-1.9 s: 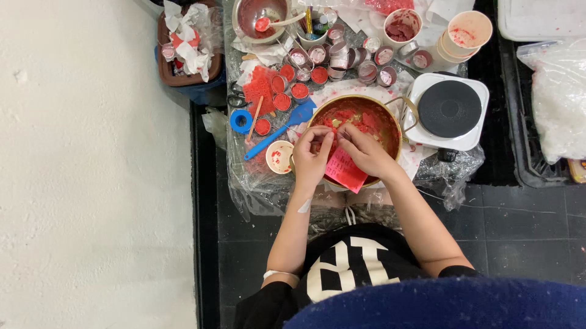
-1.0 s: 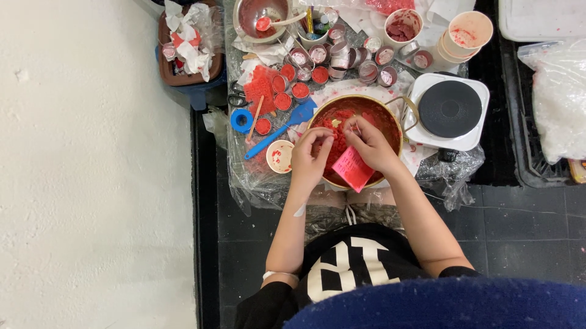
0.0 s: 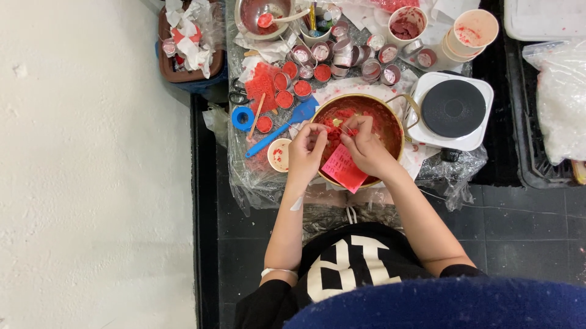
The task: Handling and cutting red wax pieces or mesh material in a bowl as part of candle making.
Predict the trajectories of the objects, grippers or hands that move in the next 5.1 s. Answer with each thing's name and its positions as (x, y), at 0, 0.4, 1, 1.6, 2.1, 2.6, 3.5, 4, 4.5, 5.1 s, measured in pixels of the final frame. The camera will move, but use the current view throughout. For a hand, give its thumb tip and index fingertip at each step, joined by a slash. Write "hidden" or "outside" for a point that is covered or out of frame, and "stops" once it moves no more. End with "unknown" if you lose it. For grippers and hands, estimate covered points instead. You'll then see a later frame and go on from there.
pink silicone mold: (344, 169) (344, 169) (344, 169) (344, 169) (344, 169) (344, 169) (343, 170) (347, 168) (341, 137) (338, 118)
small purple craft tool: (346, 132) (352, 128) (341, 129) (342, 131) (342, 131) (349, 139) (359, 152) (368, 147) (381, 122) (357, 134)
left hand: (325, 133)/(325, 129) (327, 132)/(327, 130) (328, 133)/(329, 131) (330, 134)/(331, 134) (331, 136)/(332, 135) (331, 138)/(329, 138) (298, 154)/(300, 148) (333, 164)/(325, 158) (325, 143)/(318, 126) (333, 137)/(328, 123)
right hand: (343, 136)/(354, 127) (346, 129)/(353, 122) (349, 130)/(345, 127) (347, 131)/(344, 129) (345, 132)/(343, 130) (345, 133)/(347, 127) (350, 167)/(360, 149) (353, 163)/(362, 151) (358, 125)/(372, 123) (342, 137)/(347, 122)

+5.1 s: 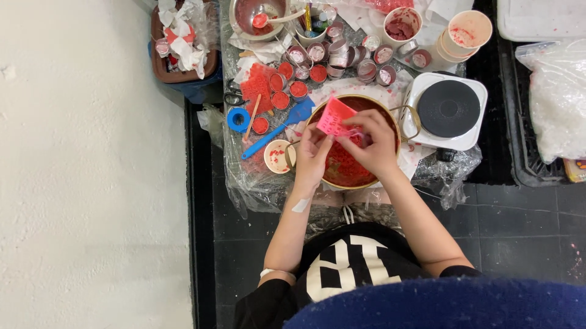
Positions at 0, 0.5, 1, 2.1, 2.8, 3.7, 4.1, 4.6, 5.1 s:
pink silicone mold: (336, 119) (332, 121) (331, 124) (335, 125) (337, 125) (332, 131) stops
small purple craft tool: (355, 135) (356, 136) (359, 136) (361, 130) (369, 125) (361, 133) (365, 131) (357, 139) (352, 142)
left hand: (331, 138)/(326, 124) (331, 137)/(328, 127) (332, 138)/(330, 128) (332, 139)/(328, 128) (329, 139)/(326, 128) (339, 140)/(335, 134) (332, 142)/(333, 138) stops
right hand: (340, 138)/(345, 123) (343, 138)/(344, 125) (345, 137)/(345, 127) (351, 131)/(347, 124) (356, 128)/(355, 118) (347, 138)/(347, 126) (352, 134)/(352, 123) (344, 143)/(342, 135) (340, 146)/(343, 138)

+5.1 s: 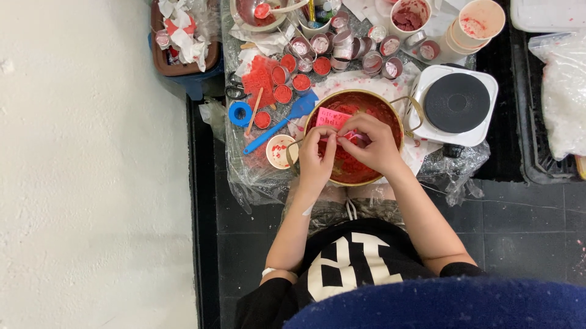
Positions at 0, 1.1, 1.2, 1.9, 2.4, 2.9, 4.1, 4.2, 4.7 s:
pink silicone mold: (331, 122) (345, 134) (343, 132) (336, 123) (333, 126) stops
small purple craft tool: (353, 136) (365, 117) (363, 126) (353, 133) (356, 132) stops
left hand: (334, 136)/(332, 134) (336, 140)/(327, 119) (336, 140)/(327, 120) (328, 136)/(315, 114) (332, 138)/(320, 117) (333, 138)/(322, 119) (330, 132)/(328, 121) (330, 133)/(332, 125) (334, 133)/(334, 129)
right hand: (341, 140)/(344, 132) (359, 116)/(359, 104) (352, 125)/(352, 113) (338, 137)/(340, 121) (342, 130)/(344, 120) (347, 126)/(347, 119) (345, 129)/(342, 124) (344, 131)/(344, 127) (343, 133)/(344, 128)

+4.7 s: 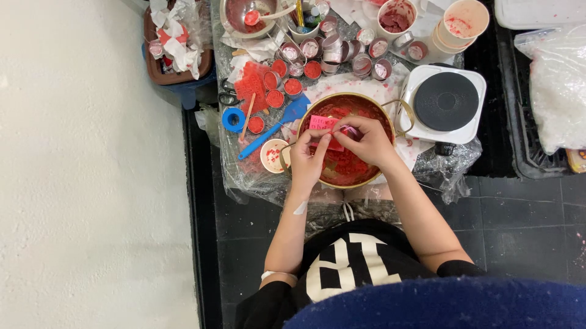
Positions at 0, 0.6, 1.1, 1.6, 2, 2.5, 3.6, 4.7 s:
pink silicone mold: (325, 130) (326, 133) (326, 137) (334, 135) (336, 135) (335, 132) (328, 126) (327, 126)
left hand: (327, 137)/(328, 133) (309, 143)/(310, 135) (294, 151)/(290, 144) (333, 141)/(326, 125) (332, 139)/(329, 122) (334, 136)/(328, 132) stops
right hand: (336, 136)/(337, 132) (342, 127)/(350, 128) (337, 130)/(341, 122) (344, 128)/(339, 127) (343, 129)/(339, 131) stops

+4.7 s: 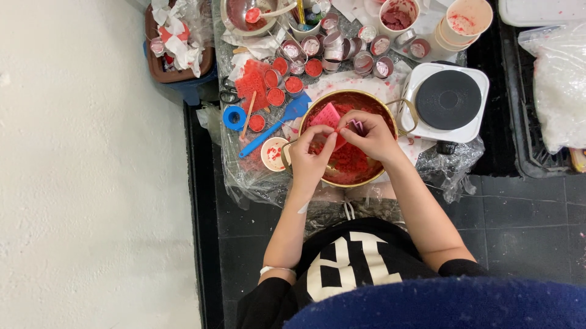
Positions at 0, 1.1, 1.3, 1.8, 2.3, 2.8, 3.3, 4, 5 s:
small purple craft tool: (357, 127) (357, 126) (353, 128) (353, 122) hidden hidden hidden (356, 121) (343, 123)
left hand: (334, 135)/(329, 130) (336, 137)/(326, 122) (335, 135)/(326, 124) (332, 132)/(325, 121) (328, 131)/(330, 125) (328, 130)/(331, 123) (329, 132)/(330, 125) (322, 129)/(326, 121) (329, 134)/(329, 124)
right hand: (342, 132)/(341, 130) (343, 132)/(341, 132) (341, 132)/(339, 131) (343, 127)/(340, 121) (342, 129)/(341, 124) (342, 128)/(341, 124) (339, 130)/(344, 126) (345, 121)/(346, 114) (339, 134)/(337, 121)

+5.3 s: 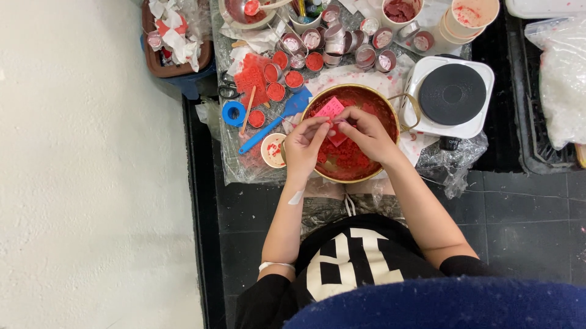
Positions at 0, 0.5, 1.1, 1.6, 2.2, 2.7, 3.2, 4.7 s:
pink silicone mold: (332, 121) (332, 121) (332, 121) (335, 123) (333, 123) (344, 125) (343, 124) (338, 139)
small purple craft tool: (344, 122) hidden hidden (357, 113) (356, 116) hidden hidden hidden
left hand: (326, 128)/(327, 119) (327, 128)/(327, 119) (328, 128)/(327, 119) (320, 129)/(322, 123) (282, 153)/(283, 148) (341, 136)/(333, 116) (338, 129)/(335, 124) (333, 138)/(326, 130)
right hand: (340, 125)/(335, 124) (340, 124)/(335, 123) (337, 126)/(335, 121) (345, 112)/(348, 106) (342, 120)/(341, 115) (353, 120)/(345, 111) (352, 117)/(344, 115) (341, 136)/(338, 130)

